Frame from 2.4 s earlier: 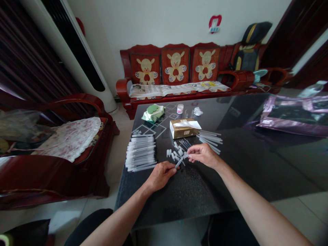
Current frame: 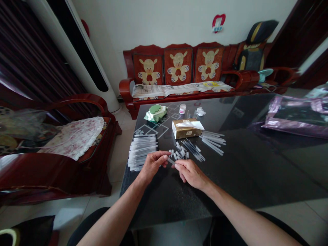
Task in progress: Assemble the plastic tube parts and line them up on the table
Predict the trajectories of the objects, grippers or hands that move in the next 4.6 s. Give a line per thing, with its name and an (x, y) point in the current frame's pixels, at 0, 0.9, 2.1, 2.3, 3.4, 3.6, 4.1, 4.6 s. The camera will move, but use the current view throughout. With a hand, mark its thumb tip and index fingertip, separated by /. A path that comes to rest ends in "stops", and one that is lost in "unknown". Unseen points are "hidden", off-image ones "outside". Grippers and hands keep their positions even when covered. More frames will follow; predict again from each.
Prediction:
translucent plastic pen tube: (170, 161) (173, 163) (147, 168) stops
thin pen ink refill: hidden hidden hidden hidden hidden (199, 155) (190, 160) (172, 166)
small black end plug: (175, 165) (176, 165) (160, 165) (160, 165) hidden hidden hidden hidden
left hand: (168, 156)/(171, 154) (168, 157)/(172, 155) (139, 153)/(140, 153) (136, 156)/(137, 156) (173, 170)/(177, 169) (172, 169)/(176, 169) (172, 163)/(173, 162) (168, 158)/(169, 162)
right hand: (176, 164)/(177, 174) (176, 165)/(179, 175) (184, 160)/(182, 163) (184, 160)/(182, 163) (205, 158)/(205, 159) (206, 157)/(205, 158) (196, 162)/(196, 165) (188, 162)/(187, 164)

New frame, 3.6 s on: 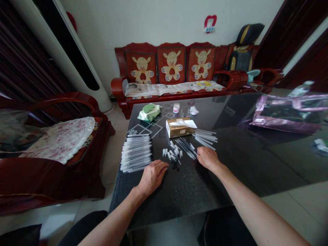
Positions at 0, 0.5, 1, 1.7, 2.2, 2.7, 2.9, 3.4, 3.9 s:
thin pen ink refill: (193, 153) (183, 158) (165, 165) (164, 165) (164, 164) (164, 165) stops
left hand: (166, 168)/(170, 168) (165, 162)/(167, 161) (162, 157)/(163, 161) (160, 156)/(161, 160) (160, 156)/(161, 159) (161, 156)/(162, 160) stops
right hand: (199, 155)/(198, 156) (189, 160)/(189, 163) (182, 160)/(181, 163) (181, 161)/(181, 163) (179, 169)/(179, 170) (188, 158)/(188, 159) (185, 158)/(185, 159) (194, 155)/(195, 157) (195, 156)/(195, 158)

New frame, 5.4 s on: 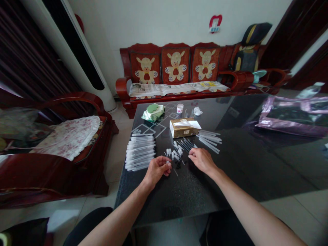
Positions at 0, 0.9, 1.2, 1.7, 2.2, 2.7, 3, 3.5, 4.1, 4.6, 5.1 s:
thin pen ink refill: (171, 165) (171, 165) (171, 165) (172, 165) (170, 164) (168, 161) (167, 163) (166, 162) (175, 179) (177, 181) (176, 179)
translucent plastic pen tube: hidden hidden hidden hidden hidden hidden hidden (209, 146) (187, 145) (183, 148) (177, 155)
left hand: (173, 164)/(171, 162) (171, 167)/(172, 164) (170, 169)/(173, 164) (170, 169)/(172, 161) (167, 163)/(170, 159) (171, 161)/(171, 163) (168, 157)/(167, 160) (167, 157)/(168, 157) (178, 168)/(181, 174) (181, 172)/(184, 178) (178, 167)/(177, 174)
right hand: (189, 156)/(189, 157) (181, 160)/(179, 160) (180, 160)/(180, 160) (198, 153)/(195, 152) (178, 174)/(179, 175) (180, 170)/(179, 173) (191, 158)/(192, 161) (214, 151)/(214, 152) (187, 155)/(187, 155) (183, 155)/(182, 156) (178, 160)/(178, 160)

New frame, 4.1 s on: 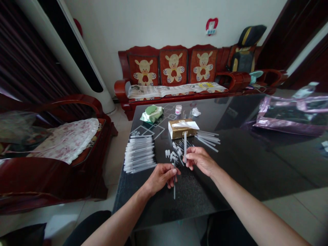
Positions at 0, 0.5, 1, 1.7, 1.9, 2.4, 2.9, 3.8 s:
thin pen ink refill: (174, 180) (176, 182) (175, 180) (174, 183) (171, 179) (171, 170) hidden hidden
translucent plastic pen tube: (185, 146) (182, 149) (176, 156) (164, 162) (159, 157) (169, 165) (167, 163) (169, 165)
left hand: (177, 169)/(180, 175) (179, 173)/(183, 179) (177, 168)/(176, 175) (164, 155)/(165, 160) (160, 152)/(161, 156) (168, 159)/(168, 163) (168, 160)/(168, 161) (169, 163)/(169, 162)
right hand: (186, 156)/(186, 156) (182, 156)/(181, 157) (177, 161)/(176, 161) (171, 169)/(172, 174) (179, 190)/(177, 189) (175, 182)/(181, 186) (203, 146)/(203, 150) (195, 154)/(193, 156)

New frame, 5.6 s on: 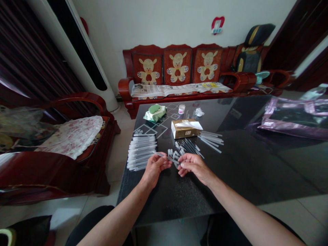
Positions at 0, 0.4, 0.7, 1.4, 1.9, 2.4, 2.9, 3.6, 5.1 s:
right hand: (181, 165)/(180, 161) (180, 162)/(181, 162) (180, 160)/(180, 165) (179, 163)/(179, 168) (180, 163)/(179, 167) (182, 159)/(179, 167) (181, 159)/(179, 167) (180, 163)/(180, 166) (179, 164)/(180, 172)

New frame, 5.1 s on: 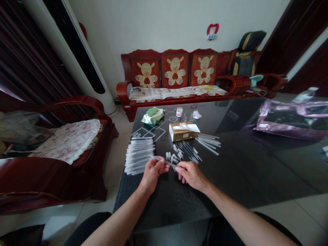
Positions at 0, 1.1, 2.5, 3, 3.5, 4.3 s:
small black end plug: (176, 168) (177, 169) (176, 169) (176, 169) (168, 169) (169, 185)
right hand: (177, 168)/(178, 176) (177, 170)/(178, 175) (177, 169)/(177, 174) (177, 167)/(176, 175) (189, 162)/(188, 165) (188, 158)/(185, 158)

